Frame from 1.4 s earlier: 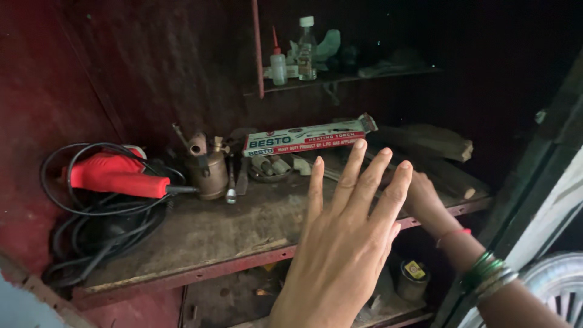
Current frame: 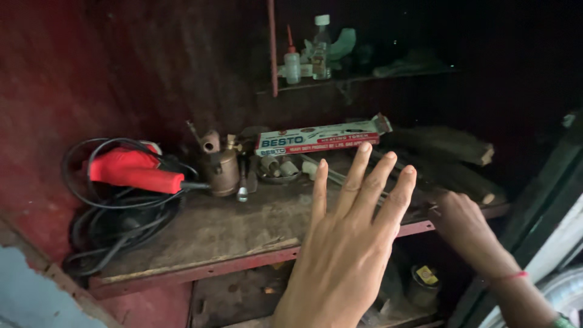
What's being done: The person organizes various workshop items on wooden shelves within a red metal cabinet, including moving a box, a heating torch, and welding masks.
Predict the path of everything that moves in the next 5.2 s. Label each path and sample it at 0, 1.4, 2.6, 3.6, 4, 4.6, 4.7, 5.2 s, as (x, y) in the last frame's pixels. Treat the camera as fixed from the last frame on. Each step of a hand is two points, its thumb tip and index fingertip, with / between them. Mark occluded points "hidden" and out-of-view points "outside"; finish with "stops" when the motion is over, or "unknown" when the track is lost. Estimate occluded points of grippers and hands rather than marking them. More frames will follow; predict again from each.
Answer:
brass blowtorch: (221, 168) (221, 168) (197, 157) (355, 142) (352, 152) (368, 152) (369, 151) (371, 155)
left hand: (385, 223)/(407, 168) (234, 258)/(225, 192) (194, 263)/(193, 191) (325, 218)/(333, 147) (322, 219)/(328, 148) (325, 212)/(336, 137) (322, 208)/(338, 137) (318, 205)/(343, 134)
right hand: (428, 211)/(424, 197) (262, 216)/(261, 209) (205, 185)/(232, 162) (338, 162)/(376, 123) (344, 178)/(370, 135) (359, 182)/(379, 137) (360, 179)/(383, 132) (366, 185)/(385, 138)

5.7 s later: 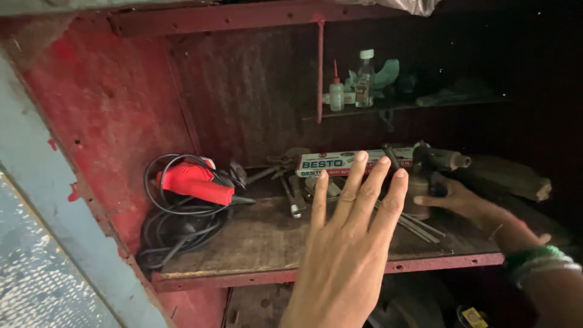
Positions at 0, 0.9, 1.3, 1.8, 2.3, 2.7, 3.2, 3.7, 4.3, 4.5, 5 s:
left hand: (374, 225)/(399, 169) (304, 228)/(297, 169) (270, 223)/(263, 166) (250, 232)/(243, 175) (257, 243)/(247, 187) (260, 247)/(252, 192) (253, 269)/(245, 211) (298, 327)/(286, 254) outside/(364, 319) outside outside
right hand: (416, 203)/(428, 180) (334, 230)/(330, 226) (268, 229)/(265, 216) (268, 248)/(266, 243) (312, 249)/(312, 245) (288, 263)/(291, 249) (254, 267)/(247, 245) (295, 265)/(293, 256) (350, 258)/(349, 251) (360, 256)/(359, 247) (346, 300)/(345, 279)

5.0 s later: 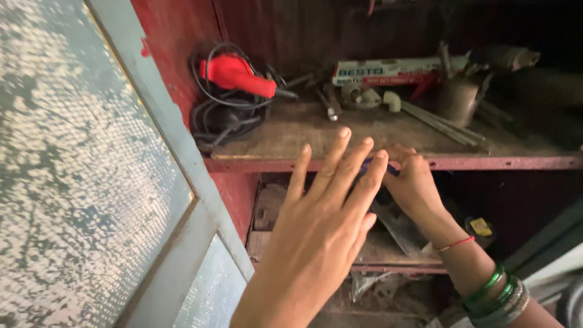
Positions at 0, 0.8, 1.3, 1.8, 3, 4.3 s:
small blue cloth: (378, 167) (365, 228) (361, 232) (356, 224) hidden hidden
left hand: (374, 219)/(379, 155) (369, 254)/(368, 221) (364, 252)/(364, 223) (355, 248)/(355, 223) (332, 243)/(337, 220) (320, 233)/(319, 213)
right hand: (378, 169)/(378, 154) (362, 223)/(362, 214) (360, 227)/(362, 217) (356, 227)/(359, 217) (353, 235)/(356, 231) (336, 208)/(346, 207)

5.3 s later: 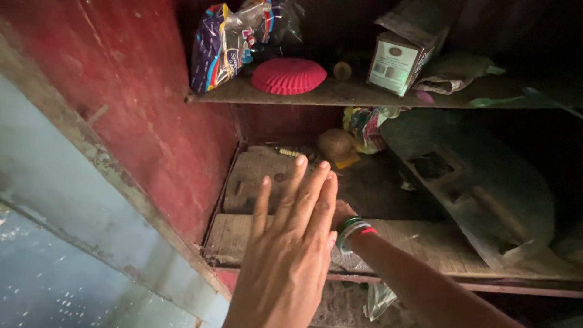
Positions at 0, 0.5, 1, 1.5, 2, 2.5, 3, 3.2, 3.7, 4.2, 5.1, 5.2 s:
small blue cloth: hidden (385, 218) (381, 233) (376, 249) hidden hidden hidden hidden hidden hidden (382, 232) hidden
left hand: (335, 237)/(327, 173) (342, 238)/(339, 176) (352, 237)/(355, 175) (374, 245)/(388, 184) (420, 236)/(436, 176) (424, 235)/(451, 172) (382, 217)/(408, 152) (376, 222)/(400, 155) (369, 227)/(393, 163) (362, 240)/(378, 174) (356, 240)/(378, 174) (376, 241)/(397, 175)
right hand: (316, 216)/(313, 203) (386, 218)/(382, 210) (393, 234)/(386, 220) (378, 252)/(380, 240) (354, 247)/(360, 241) (371, 232)/(371, 222) (368, 217)/(364, 204) (402, 215)/(399, 201) (356, 243)/(345, 225) (339, 258)/(340, 247) (382, 225)/(374, 221) (403, 228)/(407, 222)

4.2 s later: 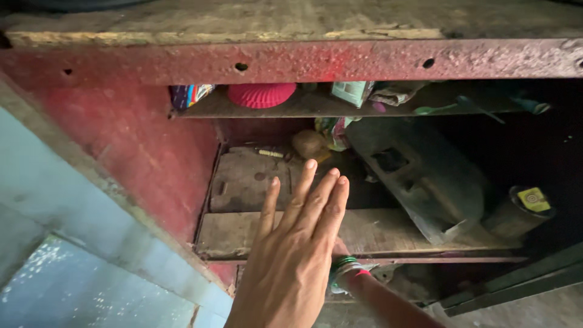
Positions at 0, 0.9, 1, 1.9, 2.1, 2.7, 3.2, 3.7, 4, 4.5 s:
dark grey welding mask: (417, 178) (417, 178) (417, 178) (413, 170) (417, 176) (285, 171) (297, 169) stops
small blue cloth: hidden (354, 227) hidden hidden hidden hidden (361, 200) hidden hidden hidden
left hand: (326, 238)/(338, 176) (319, 238)/(337, 177) (337, 238)/(354, 177) (413, 256)/(416, 191) (410, 255)/(414, 188) (372, 249)/(379, 181) (413, 244)/(422, 184) (499, 230)/(514, 168) (508, 231)/(522, 166) (462, 215)/(475, 165)
right hand: (317, 252)/(319, 242) (356, 219)/(349, 215) (376, 221)/(380, 215) (389, 210)/(398, 211) (372, 221)/(376, 209) (295, 255)/(293, 244) (356, 226)/(350, 225) (445, 218)/(448, 219) (397, 233)/(395, 228) (411, 218)/(421, 195)

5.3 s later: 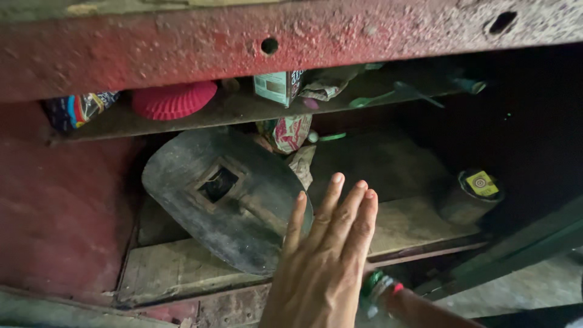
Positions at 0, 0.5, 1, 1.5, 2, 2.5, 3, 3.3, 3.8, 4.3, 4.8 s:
small blue cloth: hidden hidden hidden hidden hidden (384, 292) outside stops
left hand: (363, 257)/(364, 186) (347, 263)/(354, 193) (366, 300)/(366, 218) outside/(404, 256) outside outside outside outside outside outside outside
right hand: (320, 253)/(317, 245) (359, 241)/(354, 226) (344, 270)/(339, 247) (371, 284)/(368, 256) (410, 301)/(399, 277) outside outside outside outside outside outside

